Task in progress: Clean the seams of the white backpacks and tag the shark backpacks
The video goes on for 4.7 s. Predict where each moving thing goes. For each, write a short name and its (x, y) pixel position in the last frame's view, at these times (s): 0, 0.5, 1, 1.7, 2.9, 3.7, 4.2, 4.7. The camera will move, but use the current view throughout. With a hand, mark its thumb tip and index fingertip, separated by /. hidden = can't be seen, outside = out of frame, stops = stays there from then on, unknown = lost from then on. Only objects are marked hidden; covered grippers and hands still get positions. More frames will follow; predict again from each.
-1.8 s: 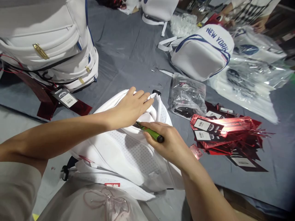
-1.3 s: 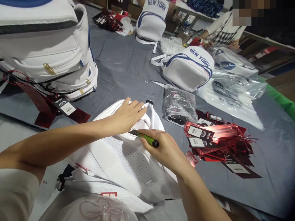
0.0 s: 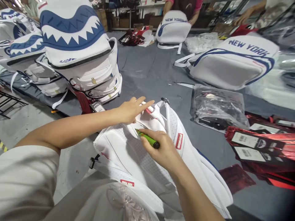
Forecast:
white shark backpack: (159, 163) (158, 162) (157, 158) (156, 154) (163, 159) (161, 154) (160, 150) (159, 150)
green pen-shaped tool: (148, 139) (148, 134) (150, 133) (151, 131) (146, 139) (153, 130) stops
left hand: (133, 120)/(153, 102) (134, 119)/(155, 102) (133, 115)/(155, 103) (134, 115)/(152, 101) (132, 116)/(150, 95) (136, 116)/(151, 95) (138, 115)/(158, 101) (136, 114)/(156, 102)
right hand: (142, 137)/(137, 133) (144, 133)/(140, 126) (146, 131)/(143, 124) (147, 129)/(144, 124) (144, 136)/(139, 130) (148, 128)/(145, 123) stops

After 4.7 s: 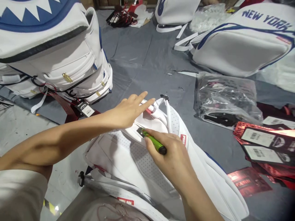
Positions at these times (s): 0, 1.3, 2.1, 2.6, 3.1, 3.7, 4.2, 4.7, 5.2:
white shark backpack: (159, 166) (162, 168) (148, 159) (151, 151) (151, 150) (154, 157) (147, 161) stops
green pen-shaped tool: (153, 141) (143, 152) hidden hidden (239, 118) (287, 123) (294, 156) (210, 159) (190, 129)
small dark card: hidden hidden hidden hidden hidden (255, 114) (182, 126) (154, 131) (154, 119)
left hand: (130, 117)/(154, 100) (127, 117)/(149, 95) (127, 117)/(146, 96) (128, 116)/(146, 96) (127, 117)/(147, 97) (135, 117)/(147, 95) (169, 130)/(176, 131) (145, 136)/(144, 140) (115, 123)/(111, 105)
right hand: (145, 137)/(141, 130) (141, 151)/(134, 146) (224, 123)/(222, 117) (218, 114)/(214, 110) (214, 113)/(210, 113) (275, 114)/(271, 106) (220, 137)/(204, 118) (164, 138)/(170, 150) (168, 121)/(160, 120)

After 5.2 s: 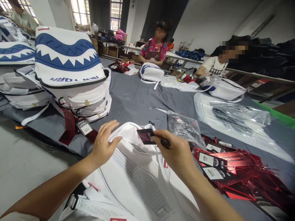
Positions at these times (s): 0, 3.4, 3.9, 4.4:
white shark backpack: (136, 178) (126, 162) (149, 172) outside
green pen-shaped tool: (165, 142) hidden hidden (183, 132)
left hand: (120, 138)/(119, 125) (121, 148)/(115, 132) (133, 165)/(141, 152) unknown
right hand: (154, 137)/(149, 137) (145, 145)/(138, 148) unknown

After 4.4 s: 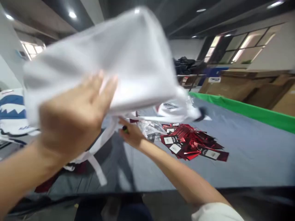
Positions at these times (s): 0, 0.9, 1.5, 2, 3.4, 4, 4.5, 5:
white shark backpack: (108, 71) (105, 110) (104, 104) stops
white shark backpack: (12, 114) (12, 114) (12, 114) (12, 114) (89, 180) (91, 170) (103, 170) (109, 163)
green pen-shaped tool: (125, 129) (149, 140) hidden hidden (130, 147) (128, 161) (132, 175) (132, 163)
clear plastic bag of cards: (151, 129) (150, 126) (146, 128) (143, 131) stops
left hand: (102, 121)/(111, 101) (114, 124)/(116, 117) unknown
right hand: (121, 137)/(115, 127) (151, 139)/(149, 133) (144, 136)/(142, 132) (143, 146)/(140, 140) (124, 146)/(126, 141) (135, 146)/(128, 154) (131, 180)/(129, 171) (134, 158)/(127, 156)

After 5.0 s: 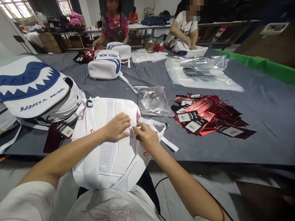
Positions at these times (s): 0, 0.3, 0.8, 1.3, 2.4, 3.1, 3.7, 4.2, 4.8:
white shark backpack: (111, 142) (108, 141) (108, 144) (107, 138) (108, 134) (101, 145) (108, 158) (118, 176) (114, 162)
green pen-shaped tool: (138, 137) (134, 136) (128, 106) (152, 136) (145, 140) (140, 143) (136, 142) (130, 141) (123, 147)
left hand: (130, 134)/(130, 127) (122, 123)/(126, 119) (119, 124)/(123, 120) (129, 139)/(128, 128) (127, 137)/(125, 135) (127, 142)/(125, 139) unknown
right hand: (142, 132)/(133, 130) (134, 130)/(133, 132) (127, 102)/(129, 104) (141, 131)/(144, 134) (133, 136)/(133, 137) (132, 140)/(131, 140) unknown

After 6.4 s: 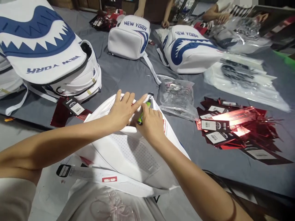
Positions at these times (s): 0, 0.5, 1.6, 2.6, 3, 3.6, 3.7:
green pen-shaped tool: (143, 114) (161, 130) (146, 130) (147, 127) (143, 127) stops
left hand: (130, 119)/(145, 95) (132, 117)/(143, 94) (133, 115)/(152, 98) (129, 113)/(143, 92) stops
right hand: (139, 121)/(141, 105) (154, 129)/(159, 117) (142, 129)/(139, 126) (142, 126)/(139, 124) (139, 126)/(136, 124) stops

